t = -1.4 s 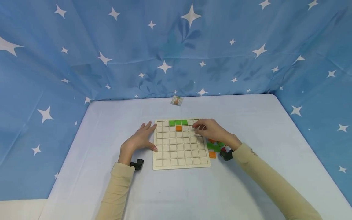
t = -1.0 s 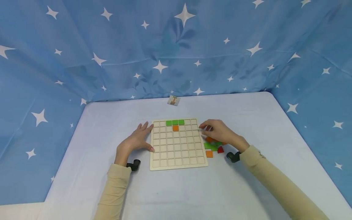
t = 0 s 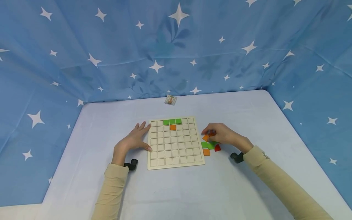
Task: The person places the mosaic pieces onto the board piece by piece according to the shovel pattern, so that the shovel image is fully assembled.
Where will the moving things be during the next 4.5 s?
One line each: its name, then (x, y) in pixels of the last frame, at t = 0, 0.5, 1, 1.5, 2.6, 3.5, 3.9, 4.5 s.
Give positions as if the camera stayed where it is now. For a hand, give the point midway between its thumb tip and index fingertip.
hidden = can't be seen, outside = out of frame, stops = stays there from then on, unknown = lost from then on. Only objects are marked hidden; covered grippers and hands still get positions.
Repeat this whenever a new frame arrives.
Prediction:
orange square tile: (206, 138) (207, 139) (208, 139) (207, 140) (197, 131) (186, 130) (181, 130) (177, 132)
right hand: (208, 138) (209, 140) (210, 141) (209, 140) (201, 130) (189, 130) (185, 131) (181, 132)

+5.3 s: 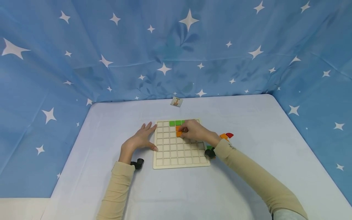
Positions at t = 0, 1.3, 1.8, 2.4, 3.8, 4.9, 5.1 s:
right hand: (182, 135) (189, 139) (194, 137) (207, 134) (226, 136) (225, 133) (225, 132)

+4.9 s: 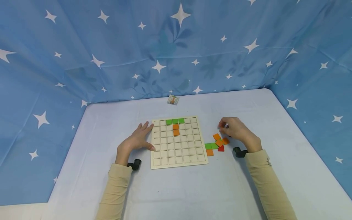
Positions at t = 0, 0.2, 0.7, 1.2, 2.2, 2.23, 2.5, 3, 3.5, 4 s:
orange square tile: (221, 129) (221, 129) (220, 128) (220, 129) (212, 127) (212, 127) (208, 129) (204, 130) (201, 131) (196, 134)
right hand: (223, 130) (223, 130) (223, 128) (224, 130) (216, 128) (216, 128) (213, 129) (209, 131) (206, 132) (198, 135)

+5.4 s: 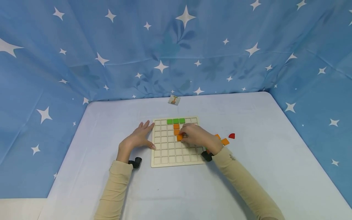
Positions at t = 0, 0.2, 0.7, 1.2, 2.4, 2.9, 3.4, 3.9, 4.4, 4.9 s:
right hand: (183, 140) (181, 139) (180, 140) (180, 139) (191, 141) (201, 141) (213, 139) (219, 137) stops

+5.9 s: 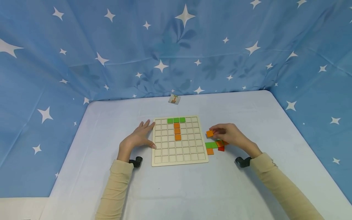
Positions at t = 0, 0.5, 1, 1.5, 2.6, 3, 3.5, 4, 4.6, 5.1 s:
orange square tile: (210, 133) (206, 134) (199, 135) (193, 137) (181, 143) stops
right hand: (215, 134) (211, 135) (204, 136) (198, 139) (185, 144) (183, 144) (182, 145) (183, 144) (193, 144) (201, 145)

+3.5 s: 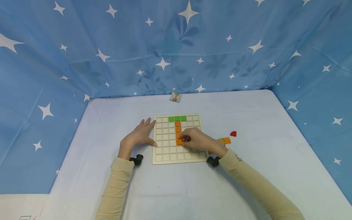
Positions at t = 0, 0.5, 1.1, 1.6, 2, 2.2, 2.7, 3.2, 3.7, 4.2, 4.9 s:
orange square tile: (221, 142) (221, 142) hidden hidden hidden hidden hidden (222, 141) (222, 141) (220, 139) (215, 137)
right hand: (183, 143) (184, 143) (194, 143) (203, 144) (208, 145) (211, 146) (218, 144) (223, 143) (222, 143) (222, 139) (218, 137)

